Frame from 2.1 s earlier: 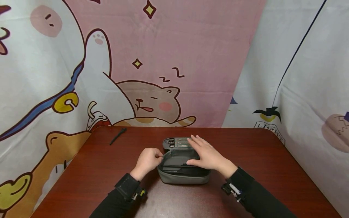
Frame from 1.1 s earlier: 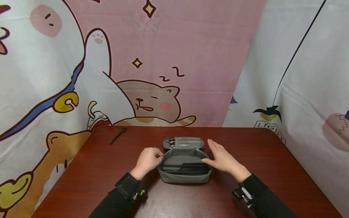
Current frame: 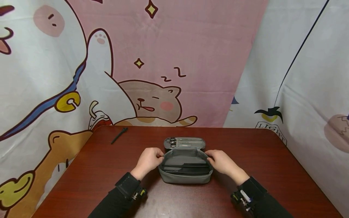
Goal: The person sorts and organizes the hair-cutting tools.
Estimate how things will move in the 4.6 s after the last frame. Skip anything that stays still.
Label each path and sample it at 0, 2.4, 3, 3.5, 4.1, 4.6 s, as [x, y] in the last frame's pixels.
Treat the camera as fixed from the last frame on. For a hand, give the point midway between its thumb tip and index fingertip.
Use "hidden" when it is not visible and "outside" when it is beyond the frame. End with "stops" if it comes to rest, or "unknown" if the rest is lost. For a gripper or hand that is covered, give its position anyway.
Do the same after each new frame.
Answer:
black hair clip: [119, 135] [119, 135] [120, 134] [120, 134] [122, 135] [129, 129]
left hand: [165, 158] [119, 135] [118, 138] [116, 141] [117, 143] [123, 137]

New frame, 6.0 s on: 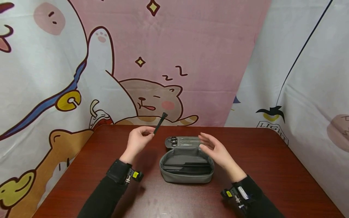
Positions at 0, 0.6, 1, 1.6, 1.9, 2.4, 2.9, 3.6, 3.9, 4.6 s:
black hair clip: [160, 124] [179, 131] [187, 137] [191, 141] [193, 142] [193, 143] [193, 145] [194, 144] stops
left hand: [156, 133] [173, 141] [182, 147] [186, 151] [187, 152] [189, 153] [191, 155] [186, 150] [183, 147] [169, 148]
right hand: [202, 140] [199, 133] [197, 132] [196, 134] [197, 137] [198, 138] [197, 139] [198, 137] stops

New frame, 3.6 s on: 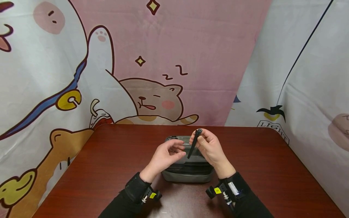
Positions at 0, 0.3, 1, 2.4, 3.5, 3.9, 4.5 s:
black hair clip: [194, 144] [194, 143] [196, 142] [192, 146] [186, 152] [184, 154] [183, 155]
left hand: [186, 149] [183, 147] [169, 148] [166, 157] stops
right hand: [198, 136] [198, 136] [199, 135] [189, 142] [183, 153] stops

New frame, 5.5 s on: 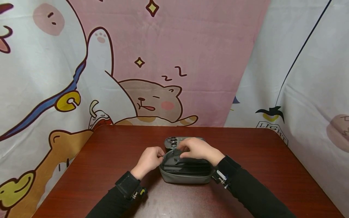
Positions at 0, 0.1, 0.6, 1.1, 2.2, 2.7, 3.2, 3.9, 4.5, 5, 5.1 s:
left hand: [165, 158] [165, 158] [165, 157] [165, 147] [166, 139] [167, 142] [168, 143] [168, 141] stops
right hand: [181, 154] [182, 154] [188, 150] [199, 141] [208, 137] [208, 141] [207, 143] [206, 139] [208, 135] stops

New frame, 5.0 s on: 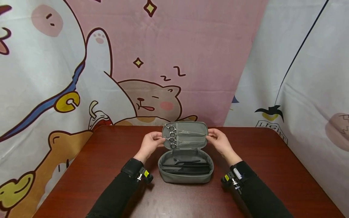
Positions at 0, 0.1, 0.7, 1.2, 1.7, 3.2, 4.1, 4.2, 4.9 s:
left hand: [167, 138] [167, 138] [166, 141] [166, 144] [166, 148] [166, 156] [167, 157] [167, 157] [170, 158]
right hand: [208, 135] [208, 135] [210, 138] [211, 144] [211, 149] [211, 161] [211, 163] [211, 162] [207, 157]

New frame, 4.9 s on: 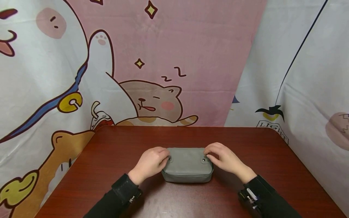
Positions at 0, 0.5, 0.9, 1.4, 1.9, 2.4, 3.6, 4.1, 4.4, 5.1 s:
gray zippered tool case: [188, 165] [188, 165] [188, 165] [188, 165] [188, 164] [185, 160] [183, 156] stops
left hand: [171, 158] [182, 170] [183, 174] [182, 174] [180, 169] [175, 157] [176, 146] stops
right hand: [208, 156] [200, 150] [197, 151] [197, 151] [198, 152] [200, 153] [200, 152] [203, 151] [202, 157] [203, 162]

